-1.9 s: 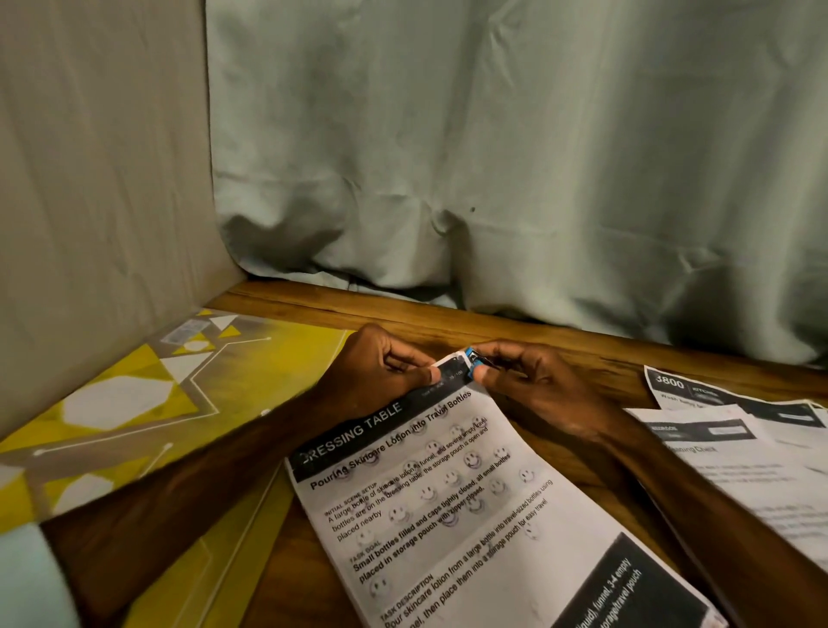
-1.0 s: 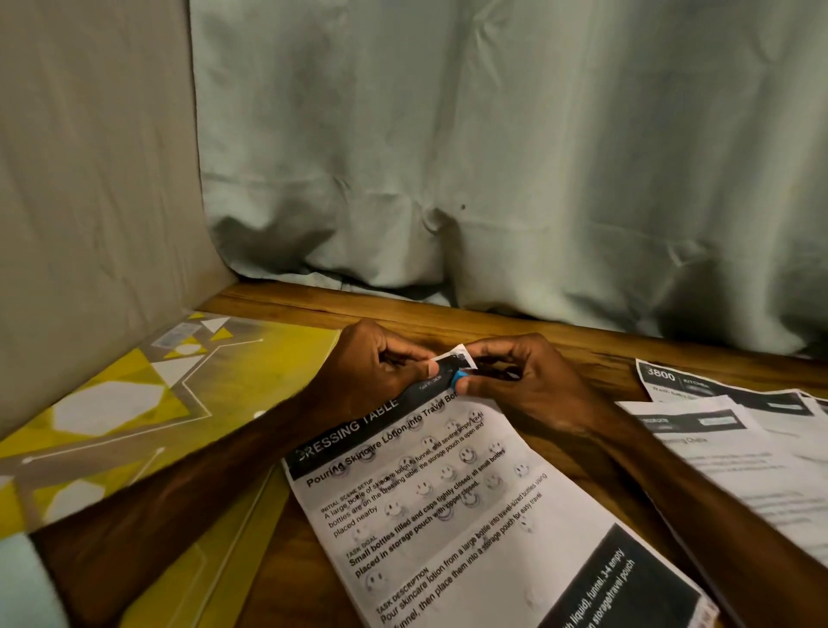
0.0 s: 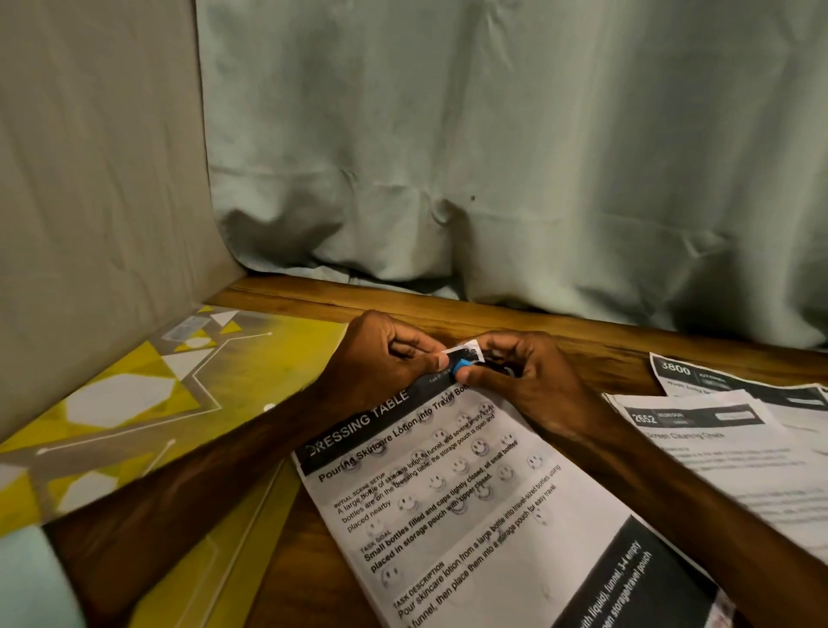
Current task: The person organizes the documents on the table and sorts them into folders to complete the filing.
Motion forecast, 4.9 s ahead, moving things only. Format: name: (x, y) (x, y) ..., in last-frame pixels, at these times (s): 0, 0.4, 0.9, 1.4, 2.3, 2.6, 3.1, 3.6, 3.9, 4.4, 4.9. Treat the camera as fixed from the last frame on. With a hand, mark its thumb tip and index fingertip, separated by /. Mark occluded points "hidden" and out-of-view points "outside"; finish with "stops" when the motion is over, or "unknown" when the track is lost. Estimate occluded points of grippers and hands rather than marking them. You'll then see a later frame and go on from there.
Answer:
small blue and metal stapler: (477, 368) (479, 367) (512, 340) (508, 372) hidden hidden hidden hidden hidden hidden hidden
left hand: (442, 357)/(441, 352) (445, 363)/(438, 379) (441, 358)/(436, 374) (440, 357)/(437, 371) (448, 355)/(448, 364) (445, 355)/(444, 363) (441, 358)/(447, 346) (447, 345)/(444, 340) stops
right hand: (461, 374)/(453, 356) (464, 371)/(454, 357) (505, 319)/(493, 327) (480, 381)/(486, 375) (483, 337)/(468, 351) (470, 362)/(466, 349) (474, 358)/(471, 348) (481, 359)/(481, 355) (475, 358)/(477, 355) (482, 364)/(482, 348) (480, 368)/(474, 351)

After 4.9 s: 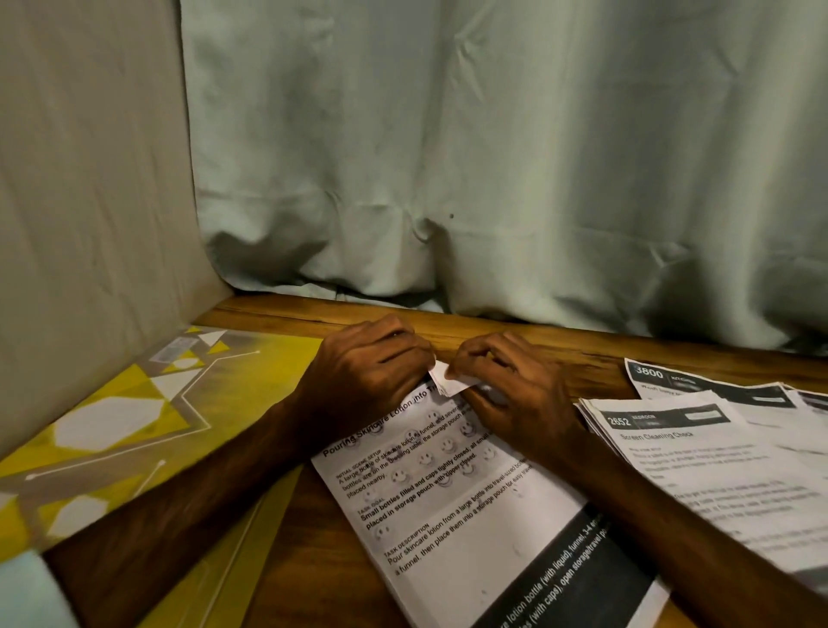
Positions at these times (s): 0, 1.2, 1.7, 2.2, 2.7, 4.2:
"Dressing Table" paper stack with smiley stamps: (479, 508) (465, 436) (467, 361) (414, 303) (307, 378) (214, 412)
left hand: (430, 358)/(422, 356) (396, 334)/(363, 289) (398, 341)/(411, 343) (357, 310)/(364, 303) (193, 355)/(191, 396) (148, 386)/(152, 375)
right hand: (461, 379)/(456, 362) (487, 351)/(477, 337) (526, 332)/(521, 321) (465, 323)/(462, 287) (397, 404)/(383, 366) (301, 388)/(308, 407)

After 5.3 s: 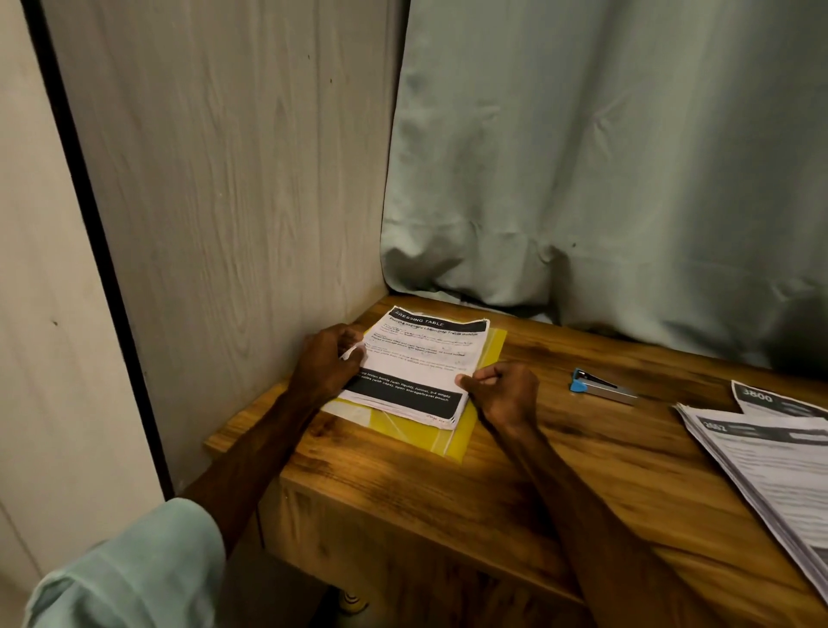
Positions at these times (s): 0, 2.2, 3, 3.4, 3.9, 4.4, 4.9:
"2652 Screen Cleaning Check" paper stack: (783, 486) outside (738, 414) (743, 298) (712, 331) (699, 374) (692, 369)
left hand: (363, 349)/(358, 339) (768, 464)/(764, 446) (673, 337)/(662, 334) (670, 237)/(674, 235) (641, 265)/(644, 265) (635, 303)/(623, 300) (639, 309)/(624, 304)
right hand: (454, 378)/(472, 382) (771, 498)/(780, 494) (823, 434)/outside (822, 333)/(826, 321) (782, 356)/(796, 352) (763, 389)/(773, 378) (761, 382)/(772, 365)

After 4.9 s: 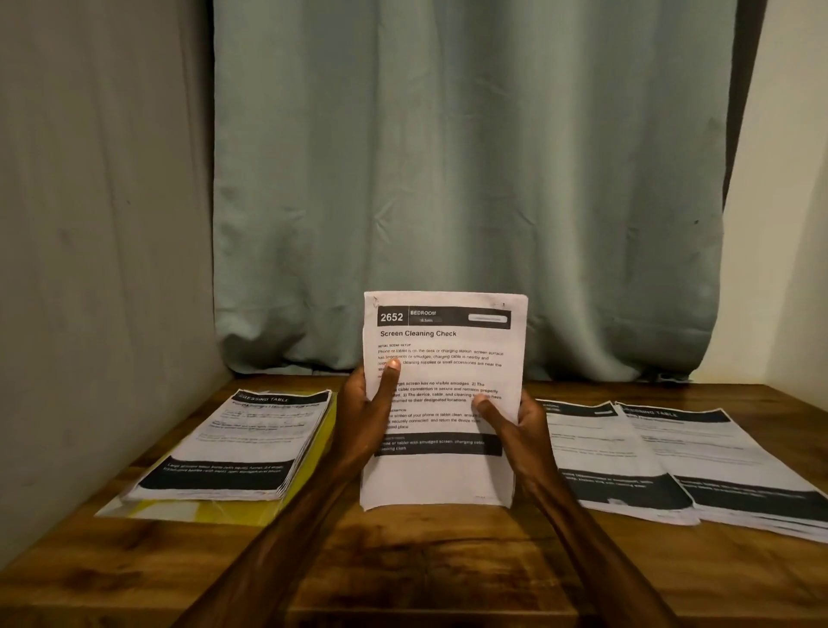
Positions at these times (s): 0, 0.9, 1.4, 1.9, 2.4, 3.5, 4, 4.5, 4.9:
"2652 Screen Cleaning Check" paper stack: (441, 399) (445, 403) (447, 400) (466, 408) (452, 497) (457, 510) (457, 501) stops
left hand: (395, 363)/(393, 360) (397, 369)/(405, 376) (397, 373)/(404, 378) (417, 391)/(426, 398) (400, 411)/(392, 395) (410, 413)/(404, 408) (404, 400)/(406, 400) (405, 407)/(404, 390) (408, 410)/(404, 387)
right hand: (479, 398)/(488, 385) (480, 399)/(490, 390) (479, 402)/(487, 391) (478, 343)/(479, 328) (429, 437)/(426, 427) stops

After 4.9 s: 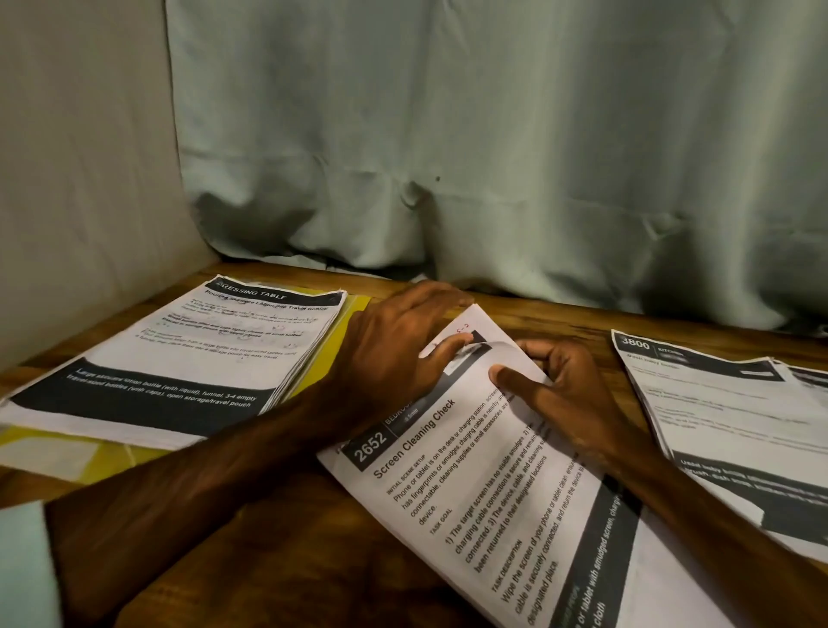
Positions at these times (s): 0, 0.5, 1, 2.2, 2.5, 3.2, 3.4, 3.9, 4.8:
left hand: (470, 334)/(465, 295) (464, 329)/(463, 295) (459, 327)/(464, 305) (482, 333)/(471, 320) (473, 337)/(467, 314) (467, 338)/(465, 329) (469, 347)/(467, 337) (467, 317)/(467, 321) (466, 334)/(467, 324)

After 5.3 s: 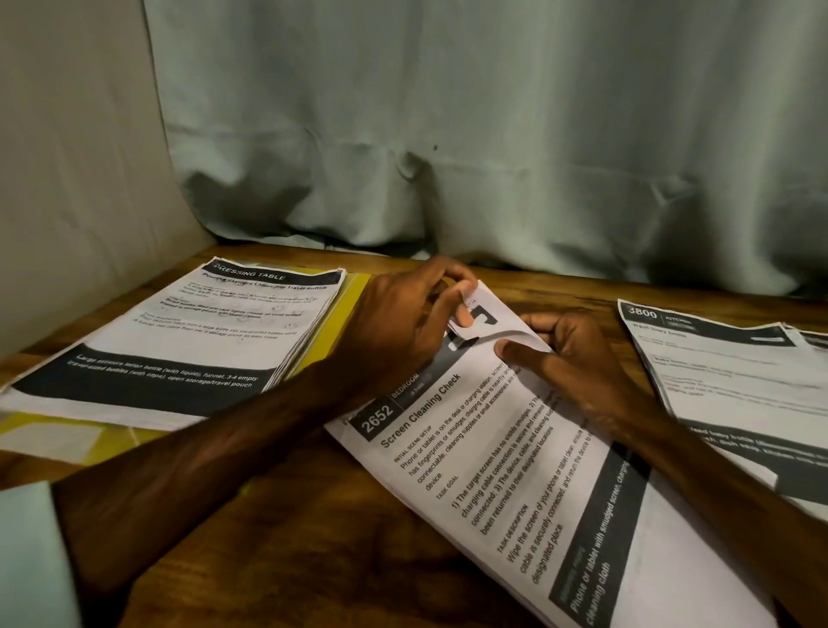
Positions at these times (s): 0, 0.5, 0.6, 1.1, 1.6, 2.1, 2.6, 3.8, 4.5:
left hand: (465, 283)/(467, 282) (476, 311)/(467, 293) (476, 311)/(465, 302) (474, 304)/(470, 306) (472, 305)/(455, 287) (468, 304)/(465, 281) (470, 307)/(463, 289) (468, 305)/(467, 297) (480, 305)/(459, 278)

